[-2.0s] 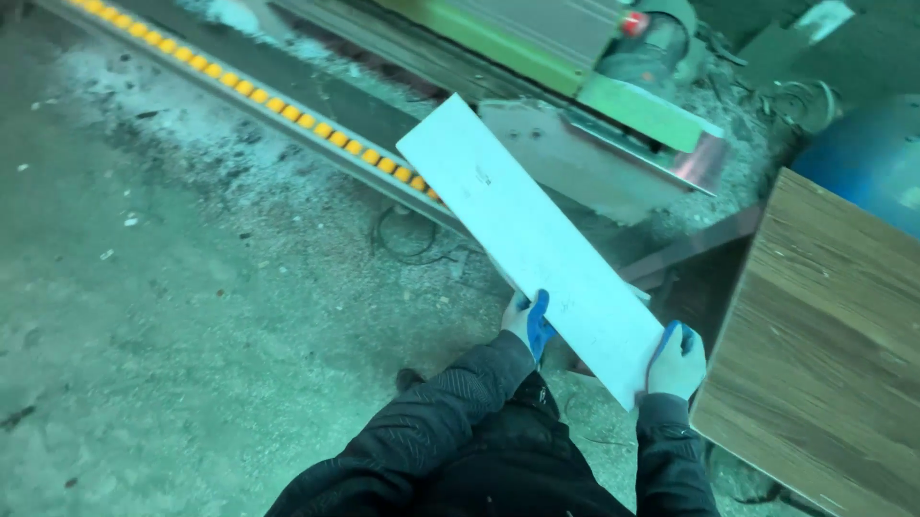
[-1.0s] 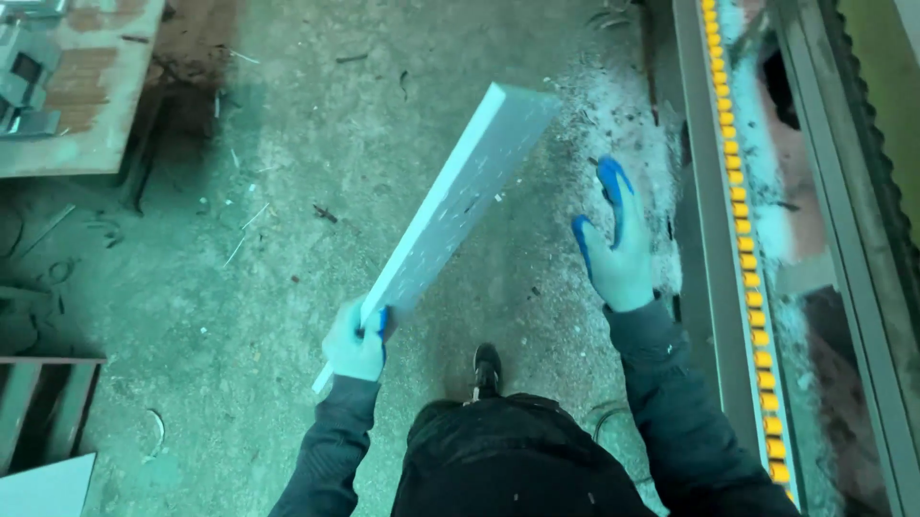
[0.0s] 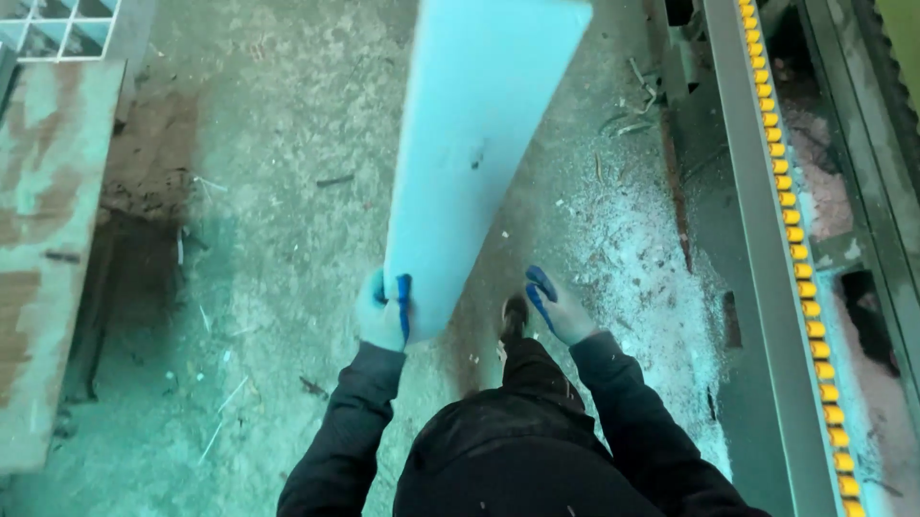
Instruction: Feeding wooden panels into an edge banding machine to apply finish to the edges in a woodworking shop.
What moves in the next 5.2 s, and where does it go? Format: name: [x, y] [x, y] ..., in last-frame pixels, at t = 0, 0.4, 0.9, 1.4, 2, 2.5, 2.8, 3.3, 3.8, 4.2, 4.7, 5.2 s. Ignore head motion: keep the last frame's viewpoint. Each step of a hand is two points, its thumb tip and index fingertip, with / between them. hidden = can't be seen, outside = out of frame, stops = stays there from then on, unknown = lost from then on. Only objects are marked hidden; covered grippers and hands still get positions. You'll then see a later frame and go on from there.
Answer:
long white wooden panel: [463, 165] outside outside outside outside outside outside outside outside outside outside outside
left hand: [404, 277]/[401, 280] [461, 44]/[436, 35] outside outside outside outside outside outside outside outside outside outside
right hand: [530, 286]/[531, 264] [585, 56]/[572, 72] outside outside outside outside outside outside outside outside outside outside

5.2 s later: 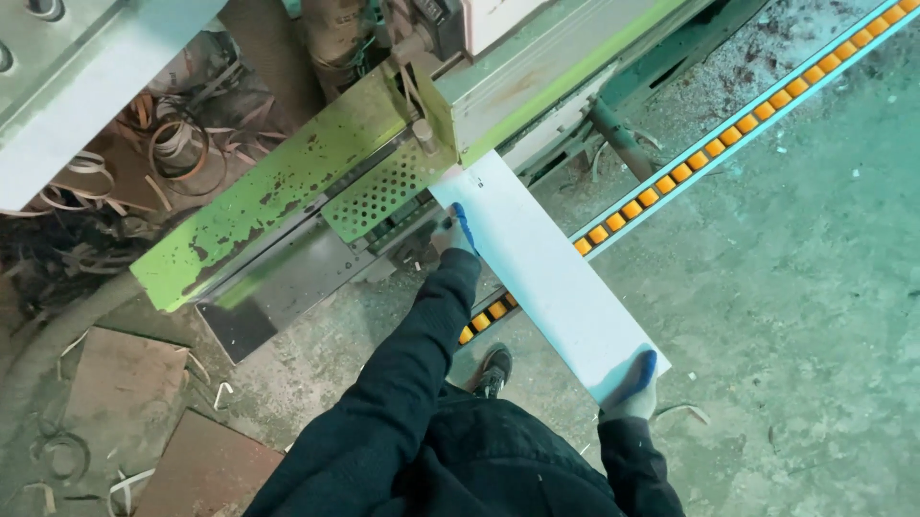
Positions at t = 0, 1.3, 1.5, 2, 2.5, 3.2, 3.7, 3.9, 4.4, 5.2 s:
long white wooden panel: [543, 273] outside stops
left hand: [460, 210]/[468, 213] [624, 229]/[616, 187] [644, 211]/[634, 167] [709, 148]/[695, 107] [748, 116]/[737, 73] [846, 46]/[838, 2] outside outside outside outside
right hand: [652, 349]/[639, 350] [738, 296]/[710, 293] [763, 294]/[734, 290] [898, 265]/[860, 259] [888, 248]/[853, 243] outside outside outside outside outside

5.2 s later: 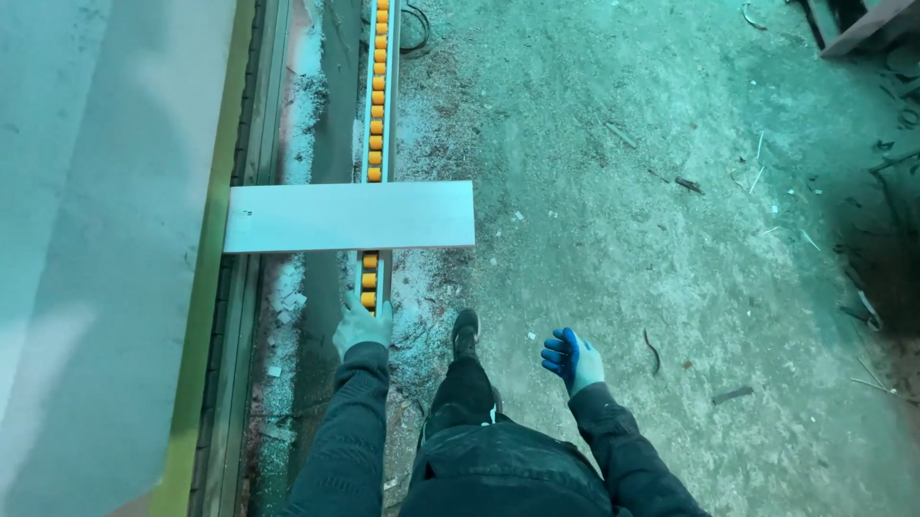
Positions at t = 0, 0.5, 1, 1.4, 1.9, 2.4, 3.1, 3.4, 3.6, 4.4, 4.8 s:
left hand: [389, 303]/[350, 295] [390, 229]/[353, 226] [392, 172]/[353, 166] [395, 150]/[355, 140] [404, 82]/[366, 80] [407, 31]/[370, 36] outside outside outside outside outside
right hand: [566, 326]/[552, 331] [555, 225]/[544, 234] [527, 146]/[518, 158] [540, 126]/[528, 139] [564, 30]/[553, 44] outside outside outside outside outside outside

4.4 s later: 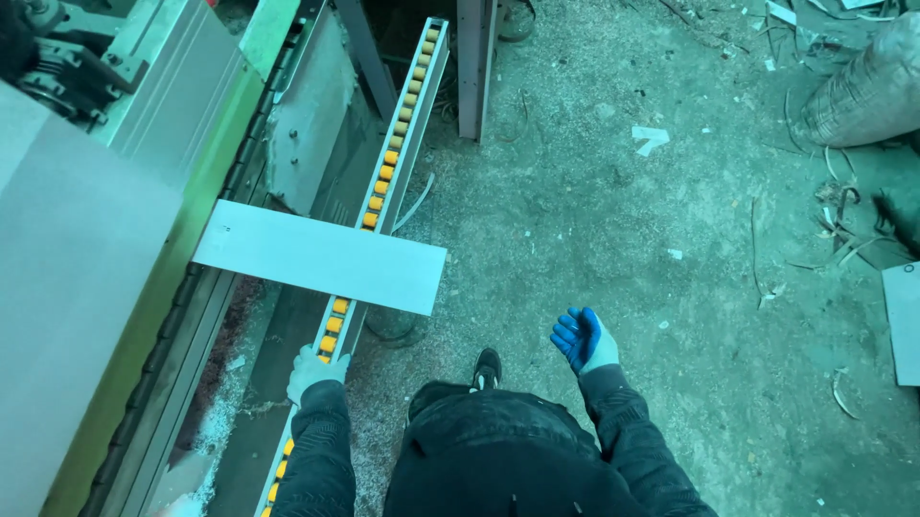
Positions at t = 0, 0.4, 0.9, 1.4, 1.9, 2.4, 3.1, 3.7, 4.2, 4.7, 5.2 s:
long white wooden panel: [319, 257] [319, 257] [319, 257] [394, 78] [414, 90] [453, 110] [595, 382] outside outside outside outside
left hand: [352, 356]/[312, 351] [356, 334]/[317, 332] [385, 260]/[347, 258] [395, 230]/[353, 225] [486, 108]/[474, 140] [515, 173]/[509, 190] [747, 399]/[744, 419] outside outside outside outside
right hand: [585, 308]/[570, 308] [586, 264]/[571, 270] [562, 114]/[553, 124] [470, 53]/[477, 57] [489, 104]/[501, 102] [463, 98]/[468, 103] [520, 369]/[520, 379] outside outside outside outside

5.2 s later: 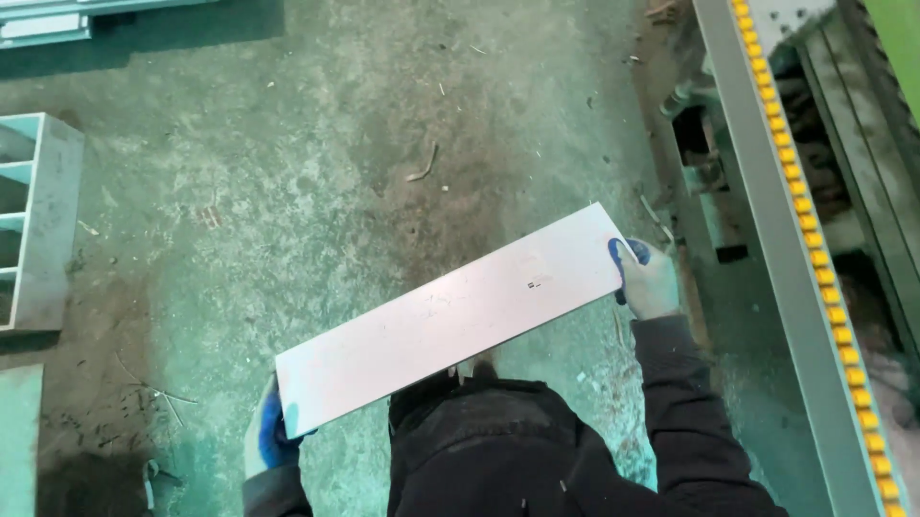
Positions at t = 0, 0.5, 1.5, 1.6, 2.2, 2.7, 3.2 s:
long white wooden panel: [453, 319] [393, 63] outside outside outside outside outside
left hand: [278, 403]/[280, 380] [225, 74]/[224, 73] outside outside outside outside outside
right hand: [614, 242]/[612, 253] [552, 54]/[557, 71] outside outside outside outside outside

